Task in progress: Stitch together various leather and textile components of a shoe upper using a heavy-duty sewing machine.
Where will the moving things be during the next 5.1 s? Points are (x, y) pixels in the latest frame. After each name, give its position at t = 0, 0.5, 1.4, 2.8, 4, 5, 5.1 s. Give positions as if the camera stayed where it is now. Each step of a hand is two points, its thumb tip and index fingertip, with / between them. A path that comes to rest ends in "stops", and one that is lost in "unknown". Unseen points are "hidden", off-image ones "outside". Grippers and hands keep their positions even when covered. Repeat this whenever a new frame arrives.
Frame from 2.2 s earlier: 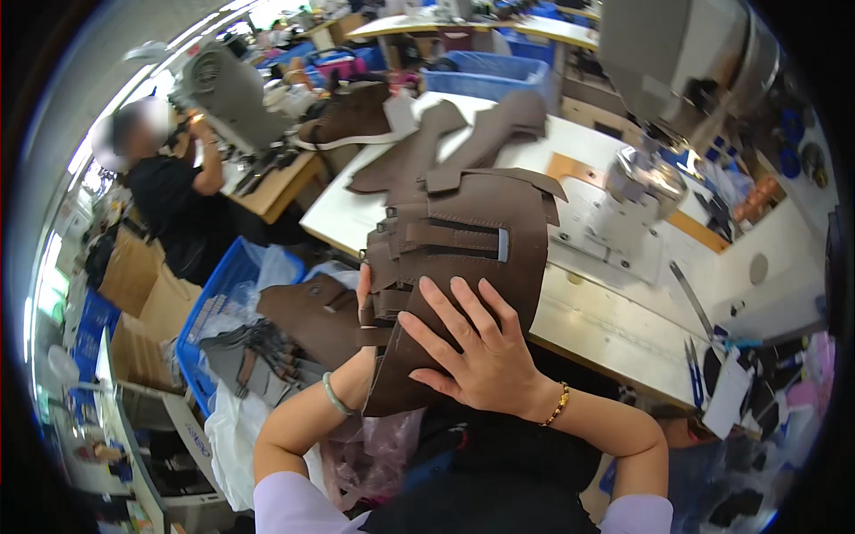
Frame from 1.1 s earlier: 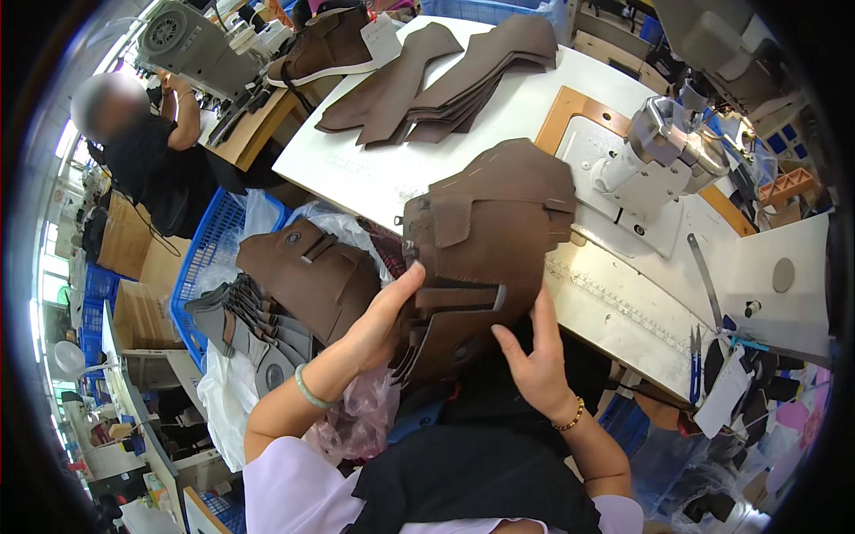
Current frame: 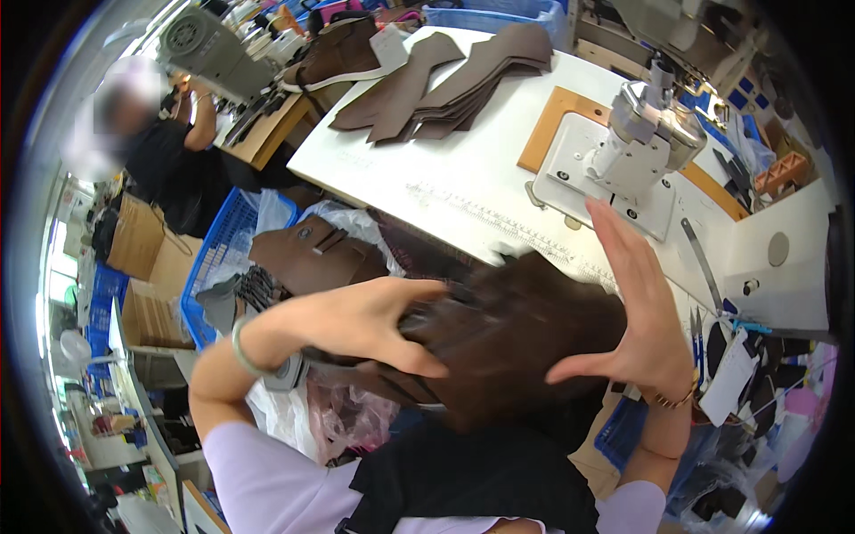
stack of brown leather shoe uppers: (508, 334) (539, 266) (538, 256) (714, 233) (701, 229) stops
brown leather upper panel with round dial: (488, 367) (542, 255) (534, 238) (725, 193) stops
left hand: (443, 354)/(459, 311) (607, 217)/(580, 234) (515, 300)/(556, 289) (657, 268)/(674, 212) (558, 336)/(565, 327) (550, 349)/(558, 341) (551, 348)/(559, 340)
right hand: (556, 350)/(606, 214) (647, 258)/(631, 234) (640, 289)/(620, 265) (703, 270)/(701, 268) (626, 152)/(661, 132) (647, 194)/(680, 161) (649, 194)/(682, 164)

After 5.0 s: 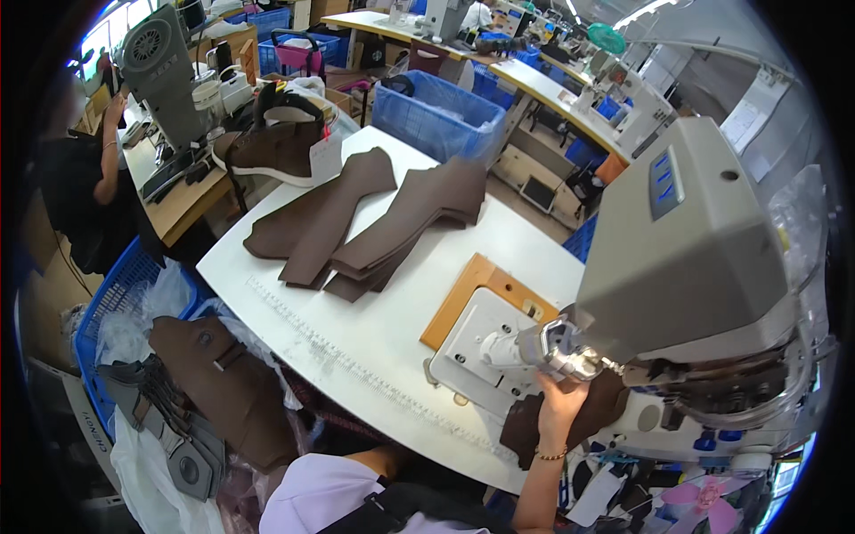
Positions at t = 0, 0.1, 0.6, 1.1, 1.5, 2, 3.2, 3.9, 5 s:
brown leather upper panel with round dial: (601, 400) (601, 400) (601, 400) (601, 400) (606, 383) (614, 408) (596, 513) (567, 424) (573, 430)
long brown leather strip: (407, 216) (407, 216) (407, 216) (407, 216) (414, 199) (429, 340) (458, 364) (439, 372) (447, 382)
left hand: (429, 461)/(436, 454) (430, 460)/(437, 453) (441, 447)/(447, 442) (421, 238)/(406, 222) (412, 222)/(401, 187) (427, 386)/(416, 341) (471, 317)/(463, 271) (459, 306)/(450, 286) (491, 321)/(489, 296)
right hand: (535, 376)/(574, 346) (537, 373)/(576, 347) (539, 355)/(571, 336) (605, 332)/(643, 333) (608, 335)/(651, 332) (630, 342)/(651, 340) (606, 516)/(642, 496) (541, 420)/(587, 389) (540, 435)/(594, 389)

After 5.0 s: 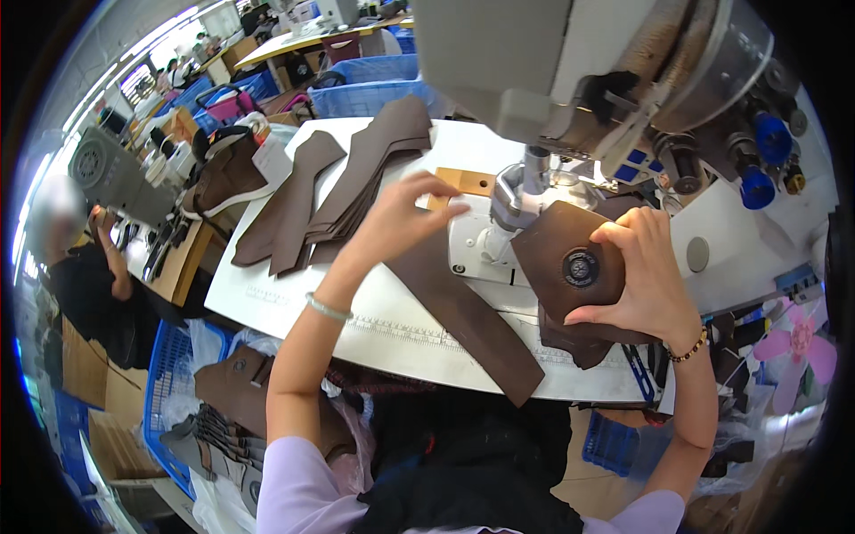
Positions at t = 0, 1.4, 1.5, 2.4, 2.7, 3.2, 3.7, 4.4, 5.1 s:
brown leather upper panel with round dial: (583, 274) (581, 262) (575, 272) (569, 344) (581, 288) (581, 280) (574, 287) (577, 290) (578, 297)
long brown leather strip: (454, 300) (480, 320) (480, 320) (480, 320) (457, 305) (441, 290) (515, 307) (523, 307) (523, 312)
left hand: (464, 215)/(454, 195) (515, 292)/(520, 287) (512, 293)/(518, 287) (547, 300)/(556, 272) (445, 239)/(433, 193) (416, 222)/(409, 210) (503, 221)/(507, 195) (519, 237)/(515, 207) (523, 221)/(504, 186)
right hand: (572, 315)/(601, 230) (575, 303)/(565, 276) (599, 293)/(593, 274) (568, 325)/(590, 281) (598, 249)/(588, 228) (593, 240)/(587, 208) (583, 251)/(582, 224) stops

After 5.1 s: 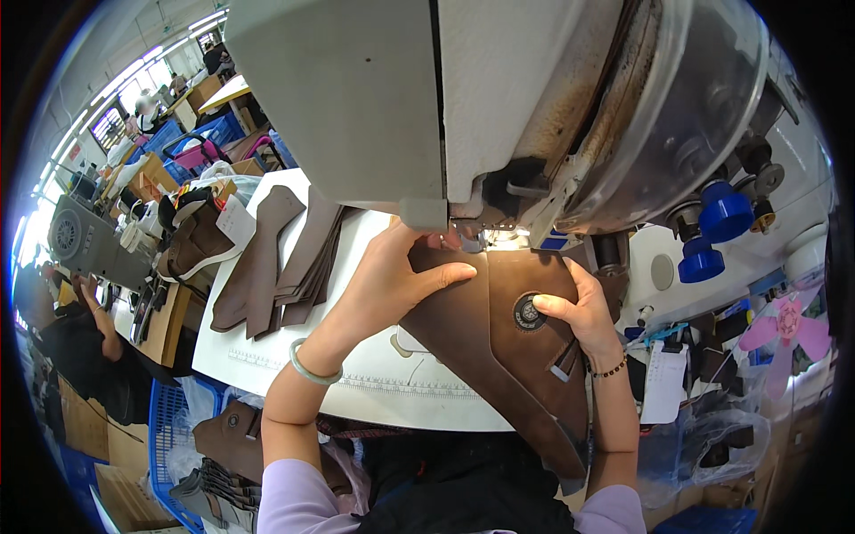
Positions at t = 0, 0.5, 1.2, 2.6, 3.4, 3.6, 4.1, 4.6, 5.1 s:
left hand: (469, 277)/(447, 243) (472, 264)/(456, 240) (476, 248)/(469, 235) (442, 337)/(482, 277) (447, 338)/(485, 277) (446, 336)/(484, 278) (440, 333)/(486, 274) (441, 338)/(485, 277) (442, 340)/(486, 275)
right hand: (535, 299)/(532, 261) (537, 299)/(532, 261) (545, 290)/(533, 255) (544, 291)/(543, 271) (544, 292)/(546, 272) (543, 293)/(548, 270) (542, 294)/(547, 274) (540, 296)/(536, 265) (544, 292)/(538, 263)

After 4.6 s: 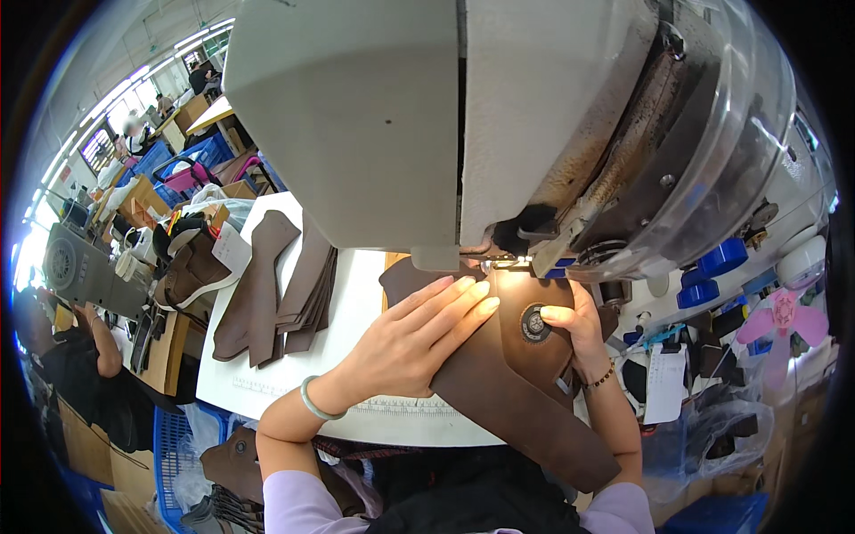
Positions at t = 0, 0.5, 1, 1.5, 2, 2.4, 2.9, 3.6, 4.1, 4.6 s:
long brown leather strip: (488, 380) (487, 380) (487, 376) (486, 381) (481, 396) (483, 385) (486, 382) (491, 392) (501, 397) (506, 396)
left hand: (447, 360)/(487, 300) (448, 363)/(488, 299) (454, 359)/(484, 296) (437, 359)/(478, 304) (466, 364)/(469, 322) (466, 361)/(475, 330) (464, 358)/(477, 335) (470, 356)/(482, 346) (474, 357)/(483, 347) (475, 361)/(486, 348)
right hand: (540, 313)/(534, 282) (544, 309)/(536, 280) (545, 301)/(534, 270) (541, 322)/(518, 282) (543, 341)/(515, 297) (544, 338)/(513, 296) (544, 337)/(514, 290) (546, 338)/(516, 294) (542, 312)/(529, 300) (543, 313)/(533, 300)

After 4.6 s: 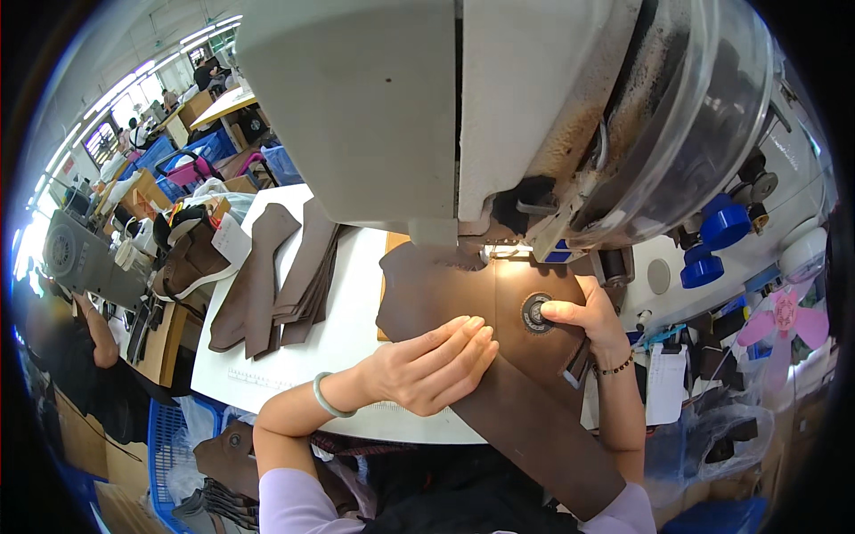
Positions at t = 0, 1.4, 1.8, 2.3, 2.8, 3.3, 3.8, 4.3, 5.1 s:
brown leather upper panel with round dial: (544, 336) (547, 308) (546, 303) (543, 299) (540, 266) (544, 295) (550, 300) (554, 290) (556, 300)
long brown leather strip: (505, 390) (503, 361) (503, 360) (499, 346) (528, 328) (509, 355) (516, 353) (523, 348) (516, 350)
left hand: (473, 353)/(485, 340) (474, 322)/(483, 307) (473, 318)/(484, 301) (464, 310)/(484, 289) (458, 307)/(469, 277) (464, 336)/(491, 311) (473, 339)/(492, 317) (474, 319)/(491, 299) (465, 322)/(489, 289)
right hand: (543, 306)/(533, 294) (546, 274)/(538, 260) (547, 267)/(539, 257) (554, 269)/(561, 225) (557, 286)/(545, 262) (553, 281)/(539, 248) (556, 280)/(547, 253) (558, 265)/(556, 239) (557, 267)/(563, 227)

